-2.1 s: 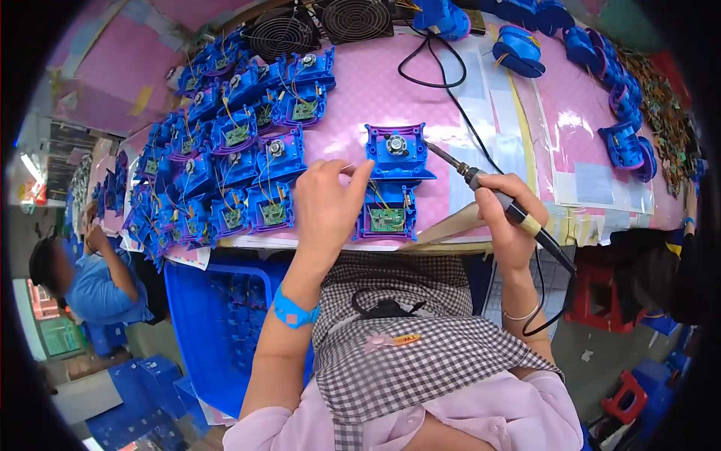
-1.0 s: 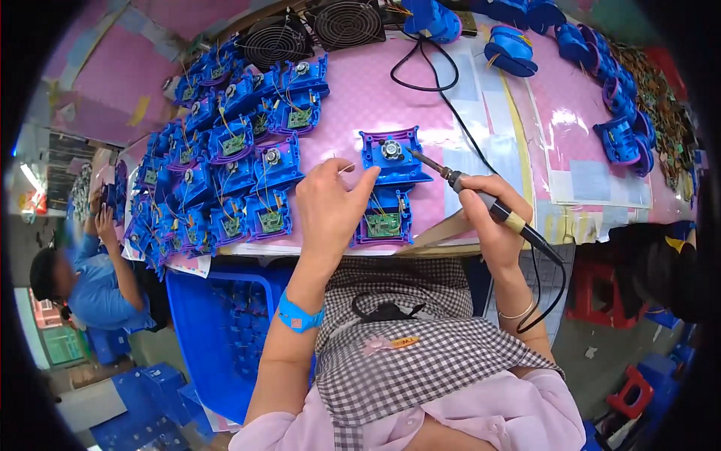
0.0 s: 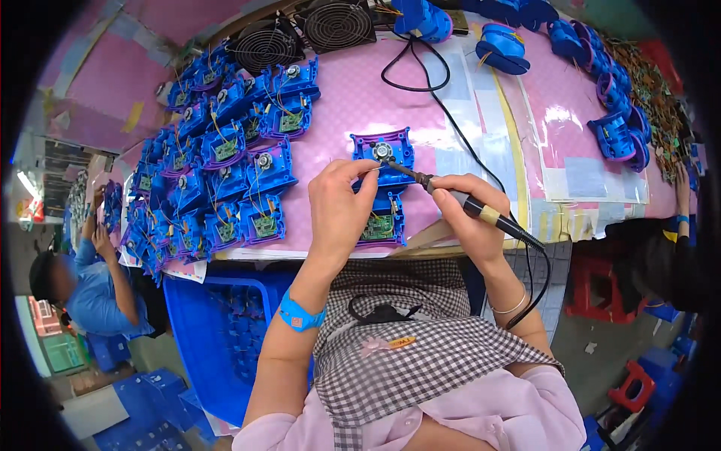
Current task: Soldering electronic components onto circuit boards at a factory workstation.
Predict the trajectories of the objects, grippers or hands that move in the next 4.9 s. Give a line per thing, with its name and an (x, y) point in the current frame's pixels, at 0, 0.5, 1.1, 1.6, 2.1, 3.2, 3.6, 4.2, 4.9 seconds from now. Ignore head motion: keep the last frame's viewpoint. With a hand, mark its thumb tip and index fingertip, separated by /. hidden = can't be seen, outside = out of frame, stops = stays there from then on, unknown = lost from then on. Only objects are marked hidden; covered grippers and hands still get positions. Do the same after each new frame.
soldering iron: (466, 203) (497, 197) (382, 235) (432, 36) (480, 55) (503, 157) (501, 149) (474, 162) (520, 202)
blue plastic shell half with speaker: (383, 156) (383, 156) (352, 174) (314, 158) stops
blue plastic shell half with circuit board: (380, 223) (380, 223) (347, 240) (306, 215) stops
blue plastic shell half with speaker: (431, 23) (431, 23) (431, 23) (427, 9) (458, 35) (453, 117) (445, 117) (442, 123) (402, 152)
blue plastic shell half with circuit board: (415, 17) (415, 17) (415, 17) (418, 0) (440, 33) (400, 192) (402, 206) (376, 237) (399, 220)
left hand: (372, 172)/(372, 163) (373, 170)/(374, 161) (324, 178)/(321, 168) (243, 242)/(265, 256) (332, 207)/(344, 215) (373, 198)/(365, 190) (382, 242)/(372, 235) (352, 218)/(349, 208) (311, 203)/(325, 200)
right hand: (438, 192)/(438, 179) (466, 183)/(463, 168) (393, 249)/(404, 211) (392, 62)/(424, 59) (426, 47)/(448, 32) (488, 149)/(508, 154) (480, 152)/(492, 156) (456, 158)/(472, 164) (487, 201)/(485, 180)

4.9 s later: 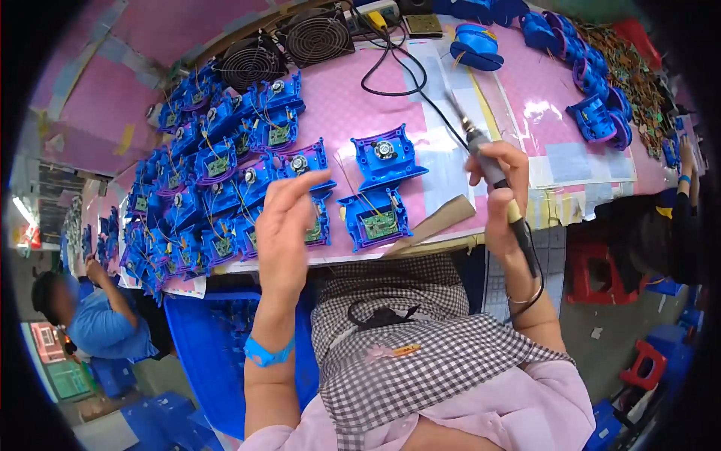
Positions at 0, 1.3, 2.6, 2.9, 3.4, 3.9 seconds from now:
soldering iron: (499, 186) (496, 178) (490, 172) (484, 173) (485, 173) (493, 176)
short piece of solder wire: hidden hidden (339, 174) (371, 168) (390, 169) (391, 168)
left hand: (301, 210)/(314, 206) (371, 172)/(372, 163) (349, 169)/(334, 172) (368, 167)/(362, 166) (392, 170)/(388, 164) (393, 170)/(389, 163)
right hand: (467, 189)/(464, 170) (468, 172)/(463, 158) (463, 162)/(458, 151) (456, 164)/(450, 155) (457, 165)/(451, 155) (464, 165)/(458, 155)

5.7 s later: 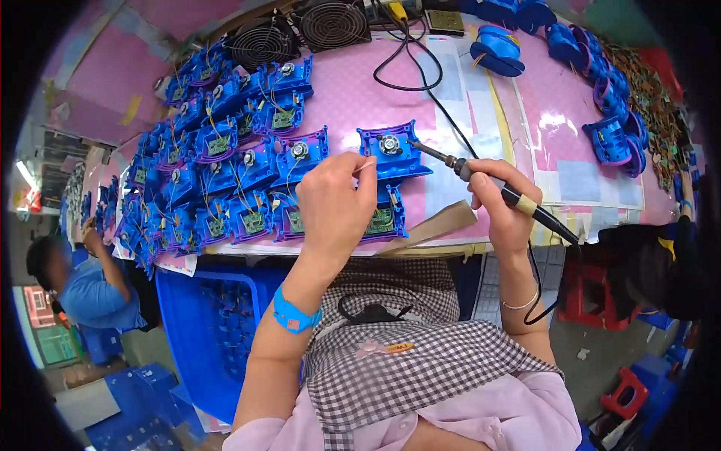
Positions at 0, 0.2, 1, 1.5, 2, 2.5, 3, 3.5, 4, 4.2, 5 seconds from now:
soldering iron: (504, 192) (499, 193) (493, 192) (508, 195) (486, 190) (484, 189) (499, 190) (495, 189) (538, 195) (532, 189) (489, 197)
short piece of solder wire: (367, 163) (375, 157) (376, 161) (385, 166) (380, 159) (384, 159) (384, 160) (386, 159) (398, 160) (386, 161) hidden
left hand: (378, 164)/(370, 164) (370, 157)/(362, 149) (383, 161)/(380, 152) (390, 164)/(385, 155) (387, 163)/(381, 157) (388, 164)/(382, 156) (385, 163)/(383, 156) (388, 163)/(384, 157) (389, 162)/(386, 159) (394, 163)/(390, 158) (422, 182)/(427, 212)
right hand: (483, 173)/(477, 159) (476, 180)/(471, 166) (462, 178)/(458, 166) (482, 176)/(476, 167) (463, 178)/(458, 166) (456, 176)/(452, 165) (476, 174)/(472, 161) (458, 177)/(453, 166) (504, 171)/(499, 156) (518, 171)/(514, 154) (519, 194)/(508, 192)

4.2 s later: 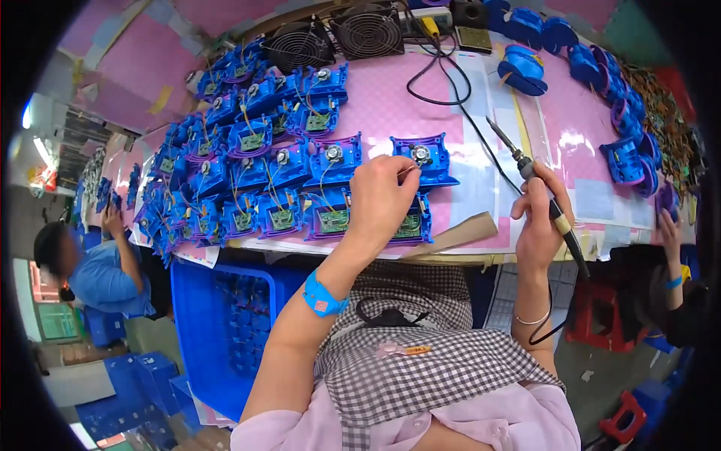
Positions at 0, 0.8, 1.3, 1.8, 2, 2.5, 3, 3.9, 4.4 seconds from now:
soldering iron: (548, 203) (508, 209) (607, 262) (584, 196) (555, 163) (527, 156) (517, 256) (565, 265) (445, 252)
blue plastic shell half with speaker: (422, 160) (422, 160) (492, 140) (200, 265) (264, 327) (318, 321) hidden hidden hidden
blue plastic shell half with circuit board: (411, 222) (411, 222) (458, 179) (192, 281) (263, 345) (314, 337) hidden hidden hidden
blue plastic shell half with speaker: (524, 63) (524, 63) (524, 63) (524, 63) (524, 63) (524, 63) (524, 63) (543, 95) (461, 148)
blue plastic shell half with circuit board: (520, 76) (520, 76) (520, 76) (520, 76) (520, 76) (520, 76) (520, 76) (531, 112) (455, 169)
left hand: (419, 173)/(415, 168) (448, 191)/(450, 220) (459, 191)/(438, 186) (234, 270)/(227, 255) (256, 335)/(255, 335) (323, 333)/(323, 333) (259, 329)/(262, 332) (493, 103)/(514, 63) (427, 229)/(432, 198)
right hand: (535, 185)/(533, 169) (536, 207)/(525, 205) (537, 212)/(533, 201) (544, 162)/(555, 167) (523, 142)/(535, 151) (501, 144)/(507, 146) (510, 209)/(523, 227) (533, 239)/(543, 254) (415, 252)/(421, 240)

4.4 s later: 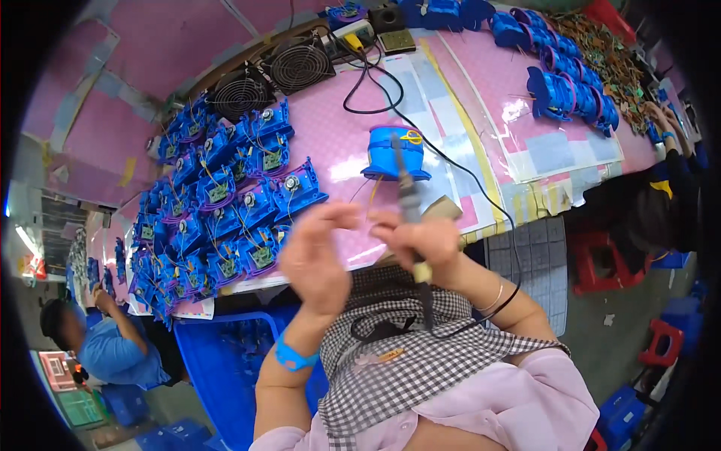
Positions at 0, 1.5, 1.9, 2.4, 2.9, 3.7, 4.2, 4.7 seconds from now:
soldering iron: (416, 242) (436, 166) (447, 186) (483, 187) (468, 180) (479, 168) stops
blue plastic shell half with speaker: (395, 143) (373, 144) (381, 164) (385, 157) stops
blue plastic shell half with circuit board: (395, 163) (401, 207) (393, 218) (398, 214) stops
left hand: (386, 225)/(383, 196) (402, 212)/(382, 223) (376, 220)/(359, 229) (357, 190)/(363, 176) (371, 174)/(365, 167) (385, 170)/(385, 156) (386, 169)/(386, 155) (388, 163)/(387, 151)
right hand: (389, 251)/(389, 237) (404, 162)/(416, 163) (415, 178)/(419, 177) (465, 182)/(461, 174) (442, 177)/(436, 166) (452, 164)/(446, 157) stops

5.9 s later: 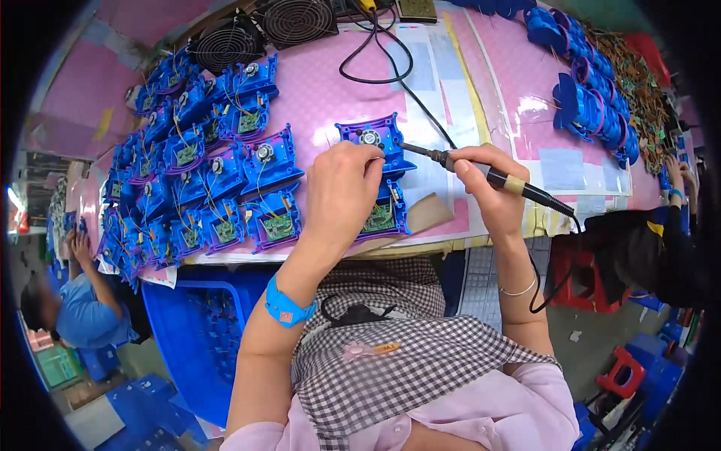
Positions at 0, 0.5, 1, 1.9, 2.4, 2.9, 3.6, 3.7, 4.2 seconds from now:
soldering iron: (492, 176) (485, 177) (494, 180) (498, 181) (471, 180) (493, 179) (543, 182) stops
short piece of solder wire: (377, 159) (380, 159) (380, 157) (353, 159) (360, 158) (363, 158) (380, 219) (383, 229) hidden
left hand: (375, 163)/(373, 155) (377, 160)/(376, 152) (378, 160)/(376, 152) (354, 159)/(347, 148) (362, 158)/(359, 150) (364, 160)/(362, 152) (365, 161)/(361, 151) (374, 190)/(368, 175) (399, 180)/(380, 178)
right hand: (456, 163)/(452, 153) (452, 166)/(445, 155) (461, 165)/(456, 155) (474, 163)/(470, 151) (439, 169)/(434, 158) (453, 165)/(446, 153) (531, 160)/(525, 138) (536, 164)/(528, 143) (538, 154)/(525, 138)

